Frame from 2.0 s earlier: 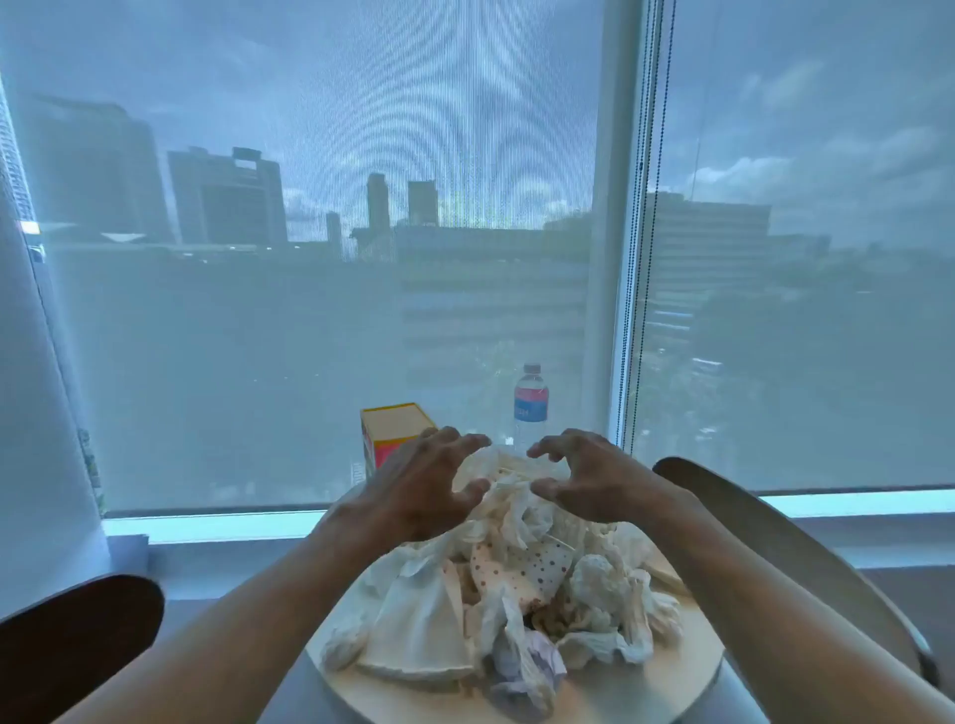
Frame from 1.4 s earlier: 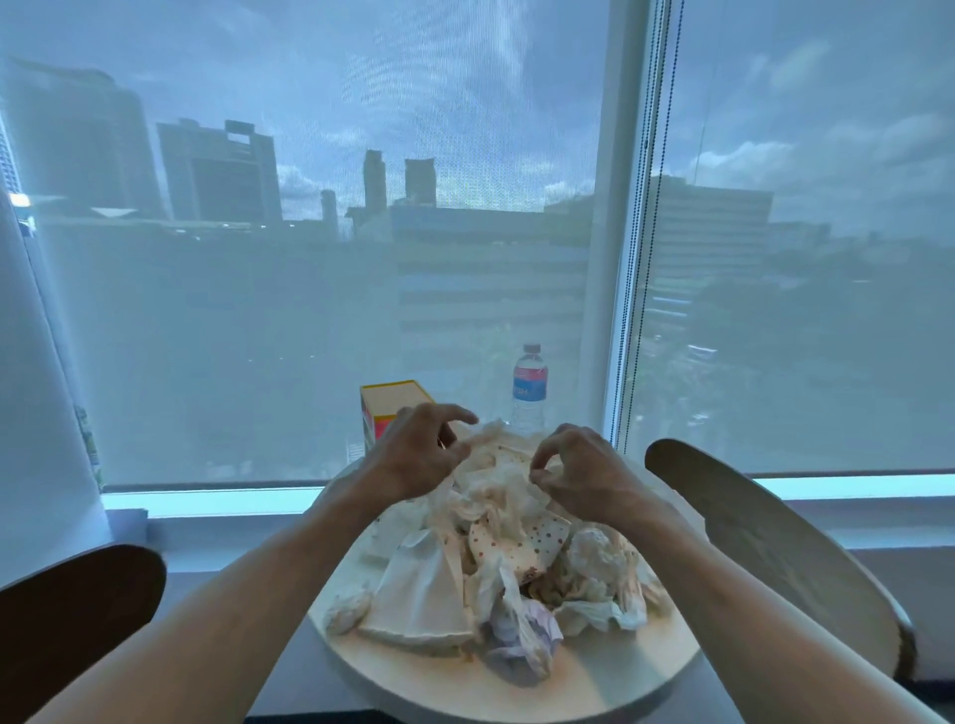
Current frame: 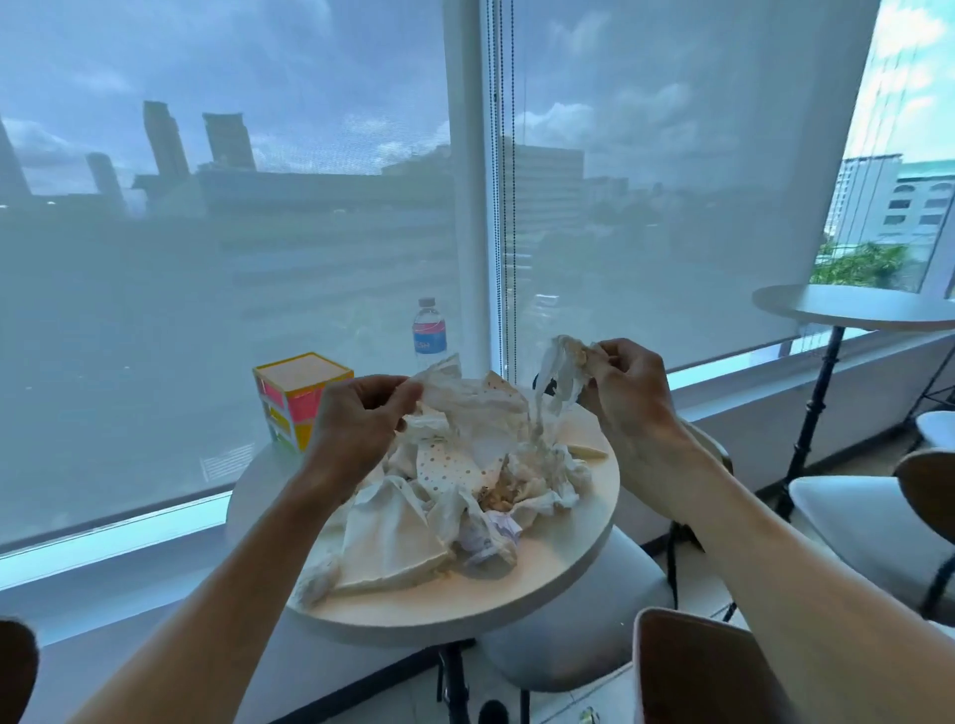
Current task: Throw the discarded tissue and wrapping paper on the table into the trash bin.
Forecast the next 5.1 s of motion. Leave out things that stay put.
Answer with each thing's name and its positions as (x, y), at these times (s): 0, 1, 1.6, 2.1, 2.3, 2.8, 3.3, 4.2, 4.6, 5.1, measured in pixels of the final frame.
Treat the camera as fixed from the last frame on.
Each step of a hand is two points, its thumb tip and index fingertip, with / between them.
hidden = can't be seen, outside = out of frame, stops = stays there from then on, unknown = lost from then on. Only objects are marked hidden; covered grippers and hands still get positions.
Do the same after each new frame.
crumpled white tissue: (455, 391) (744, 517) (754, 682) hidden hidden hidden hidden hidden hidden hidden
torn white tissue: (563, 373) (761, 591) hidden hidden hidden hidden hidden hidden hidden hidden
dotted paper wrapper: (451, 466) (451, 466) (451, 466) (451, 466) (451, 466) (451, 466) (491, 458) (604, 420) (736, 524) (763, 700)
small white tissue wad: hidden hidden hidden hidden hidden hidden (553, 407) (676, 534) (719, 647) hidden
left hand: (416, 380)/(421, 383) (696, 474)/(700, 474) (722, 648)/(701, 631) (691, 527)/(676, 505) (631, 491)/(619, 475) (503, 468)/(487, 440) (514, 459)/(477, 439) (581, 379)/(570, 371) (686, 485)/(683, 478) (708, 643)/(680, 627)
right hand: (584, 342)/(578, 357) (769, 563)/(778, 577) (737, 587)/(721, 589) (670, 479)/(660, 481) (624, 461)/(617, 463) (530, 472)/(510, 445) (545, 398)/(540, 396) (672, 519)/(673, 523) (710, 629)/(706, 625) (705, 553)/(701, 555)

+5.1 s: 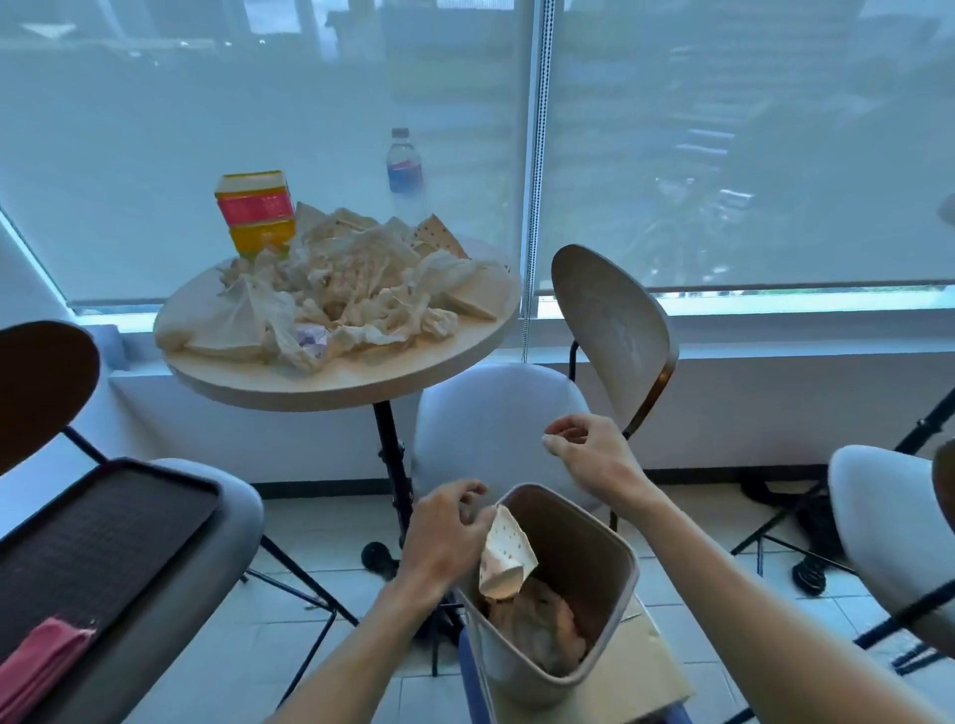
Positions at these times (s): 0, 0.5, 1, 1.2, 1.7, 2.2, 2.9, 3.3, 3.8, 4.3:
dotted paper wrapper: (506, 554) hidden hidden hidden hidden hidden hidden (533, 586) hidden hidden
small crumpled tissue piece: hidden hidden hidden hidden hidden (297, 237) (466, 293) (536, 411) (526, 544) hidden
twisted tissue strip: hidden hidden hidden hidden (388, 231) (350, 175) (530, 316) (552, 497) hidden hidden
left hand: (498, 500)/(489, 483) (407, 345)/(407, 340) (382, 281)/(379, 238) (390, 252)/(377, 204) (298, 236)/(304, 227) (292, 240)/(295, 232) (455, 294)/(465, 286) (524, 407)/(535, 405) (522, 524)/(535, 517) (438, 319)/(445, 313)
right hand: (546, 432)/(544, 433) (436, 321)/(438, 301) (438, 261)/(428, 260) (396, 242)/(386, 243) (387, 237)/(397, 220) (371, 147)/(367, 150) (574, 313)/(546, 306) (586, 474)/(563, 477) (571, 469)/(552, 467) (457, 308)/(447, 298)

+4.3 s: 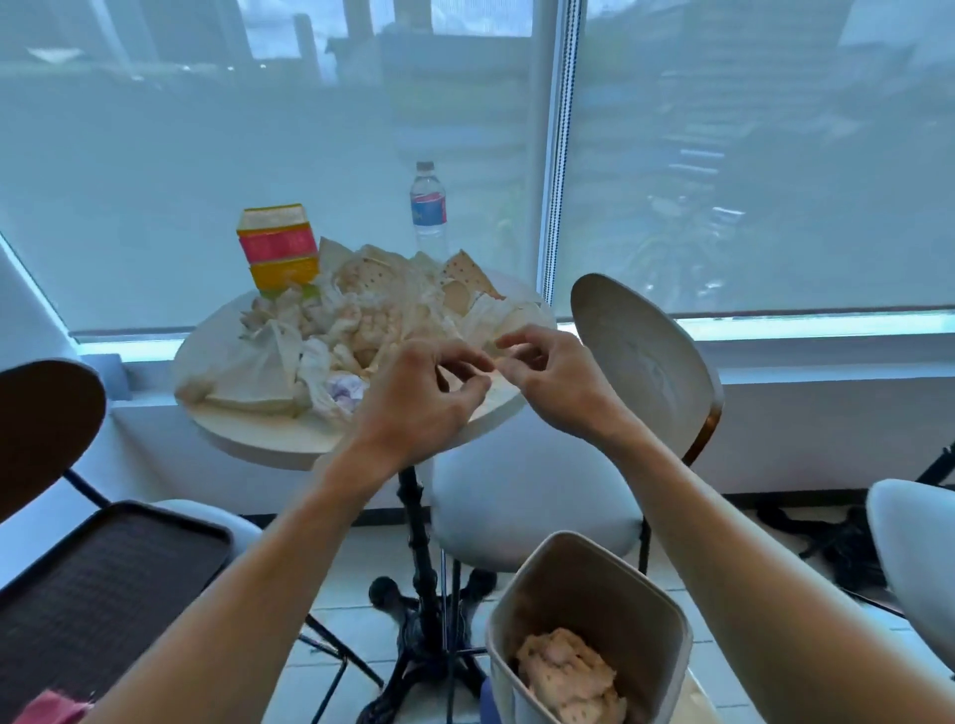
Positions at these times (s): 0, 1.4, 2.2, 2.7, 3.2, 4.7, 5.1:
stained crumpled tissue: hidden (321, 200) (363, 281) (365, 284) (391, 314) hidden hidden
thin white tissue: hidden (429, 373) (429, 373) (447, 361) (530, 243) hidden hidden
left hand: (490, 376)/(498, 369) (326, 202)/(322, 182) (385, 285)/(376, 263) (384, 292)/(377, 265) (410, 315)/(407, 294) (576, 608)/(569, 558) (496, 435)/(497, 410)
right hand: (504, 358)/(492, 347) (407, 340)/(409, 318) (391, 268)/(386, 271) (467, 334)/(453, 339) (528, 260)/(516, 267) (589, 479)/(581, 471) (485, 374)/(481, 359)

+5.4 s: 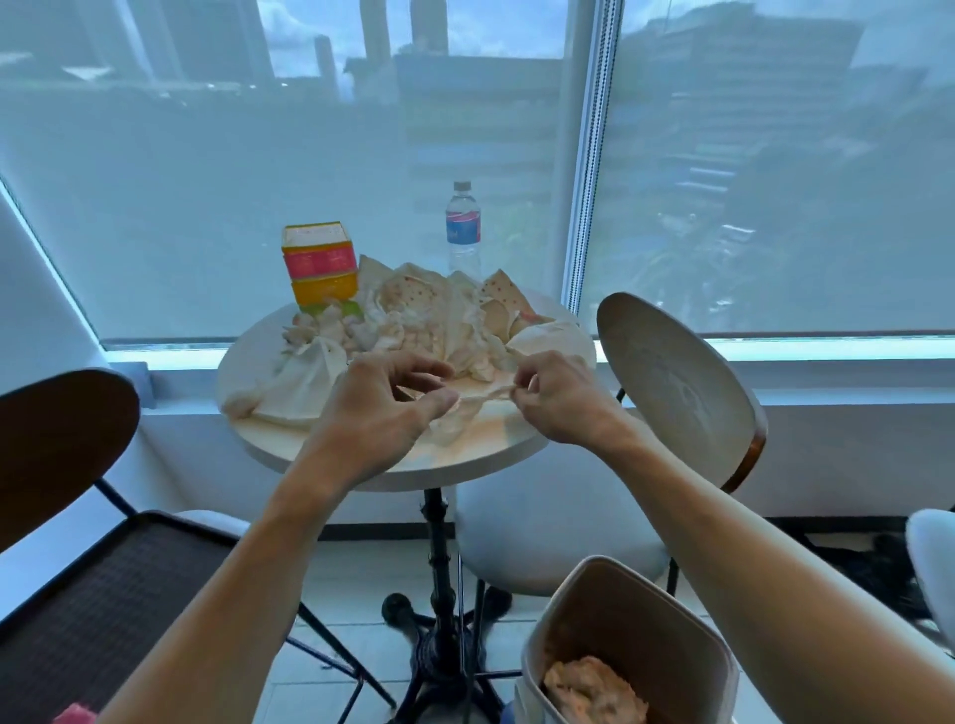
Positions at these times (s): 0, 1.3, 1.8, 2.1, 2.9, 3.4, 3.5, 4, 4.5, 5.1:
long twisted white tissue: hidden (437, 246) (548, 259) (643, 321) (665, 590) hidden hidden hidden hidden hidden
small folded cream wrapper: (549, 342) (547, 338) (619, 346) (654, 421) hidden hidden hidden hidden hidden hidden
crumpled purple-white paper: (396, 412) (396, 412) (396, 412) (396, 412) (396, 412) (396, 412) (396, 412) (403, 395) (431, 324) (561, 378)
narrow white tissue piece: hidden hidden hidden hidden (456, 411) (456, 411) (453, 406) (440, 382) (503, 328) (621, 469)
left hand: (459, 389)/(459, 374) (438, 243)/(436, 217) (530, 250)/(531, 223) (621, 314)/(634, 292) (666, 567)/(663, 544) (571, 494)/(570, 459) (519, 450)/(519, 420) (414, 392)/(409, 380) (450, 345)/(446, 333) (571, 403)/(568, 382)
right hand: (517, 386)/(515, 396) (551, 360)/(560, 341) (651, 357)/(637, 372) (696, 427)/(679, 437) (696, 494)/(684, 488) (560, 401)/(552, 396) (506, 402)/(500, 389) (450, 372)/(446, 372) (549, 306)/(541, 307) (672, 434)/(651, 433)

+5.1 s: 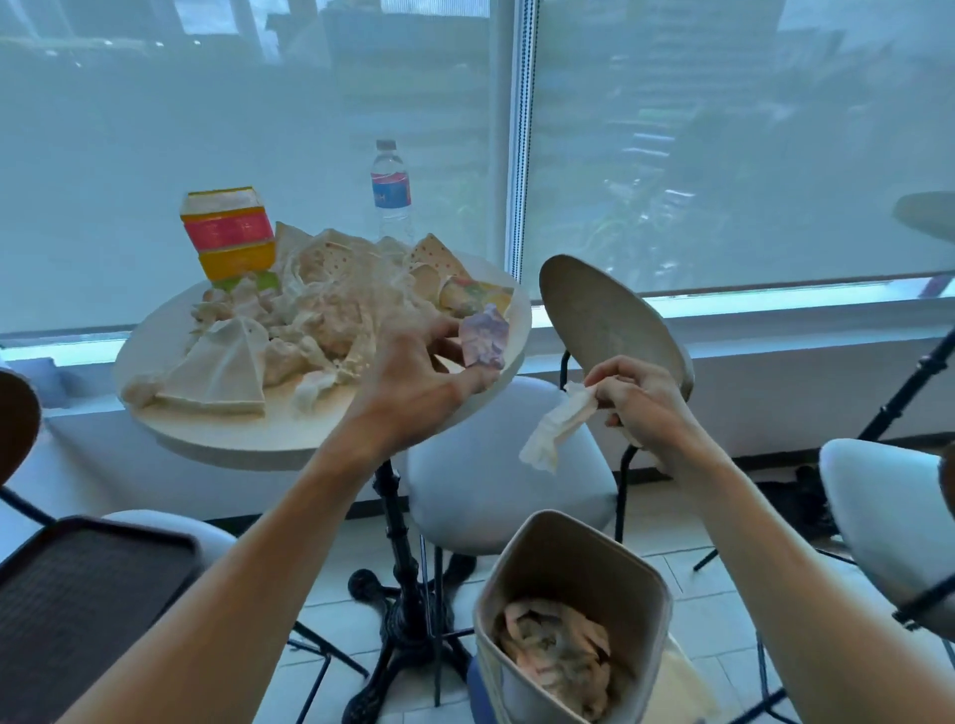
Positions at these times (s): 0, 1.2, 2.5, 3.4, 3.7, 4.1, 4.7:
crumpled purple-white paper: (482, 337) (578, 686) hidden hidden hidden hidden hidden
brown-stained thin paper: hidden (385, 306) (297, 249) (300, 317) (403, 334) (550, 401) (578, 577)
small white tissue scrap: (313, 390) (313, 390) (313, 390) (340, 336) (468, 366) (578, 519) (612, 547)
left hand: (498, 364)/(494, 343) (534, 527)/(538, 486) (277, 271)/(272, 235) (229, 275)/(254, 284) (367, 327)/(372, 311) (528, 406)/(535, 391) (571, 576)/(576, 565)
right hand: (603, 389)/(584, 389) (569, 425)/(542, 419) (300, 301)/(281, 296) (356, 339)/(358, 336) (476, 359)/(480, 353) (581, 514)/(577, 514) (612, 535)/(605, 536)

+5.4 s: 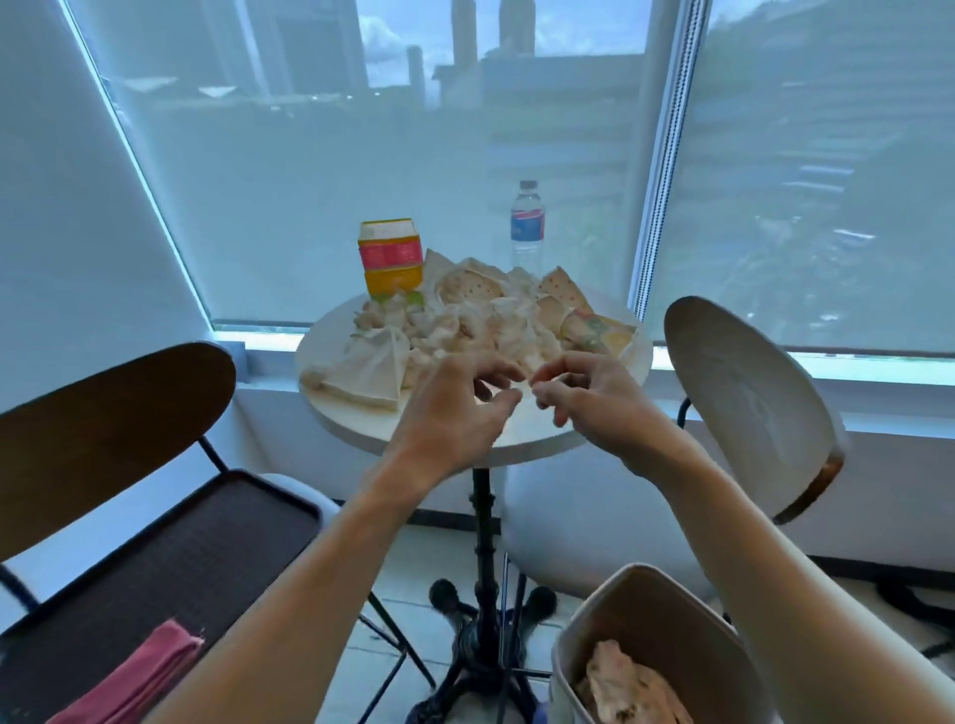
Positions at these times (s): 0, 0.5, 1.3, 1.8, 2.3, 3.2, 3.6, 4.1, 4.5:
small balled-up tissue: (313, 378) (319, 369) (330, 355) (469, 355) (664, 469) hidden hidden hidden hidden
large folded white wrapper: (369, 369) (369, 369) (381, 338) (552, 360) (704, 545) outside outside hidden hidden
left hand: (521, 387)/(527, 374) (327, 362)/(326, 335) (335, 351)/(332, 352) (477, 368)/(474, 354) (675, 480)/(670, 464) (647, 593)/(640, 562) (525, 430)/(521, 412) (392, 372)/(388, 352) (370, 344)/(367, 321)
right hand: (537, 386)/(531, 392) (412, 352)/(415, 352) (403, 338)/(422, 331) (573, 371)/(590, 367) (740, 559)/(755, 555) (672, 535)/(670, 535) (576, 407)/(573, 409) (423, 370)/(421, 343) (396, 326)/(405, 327)

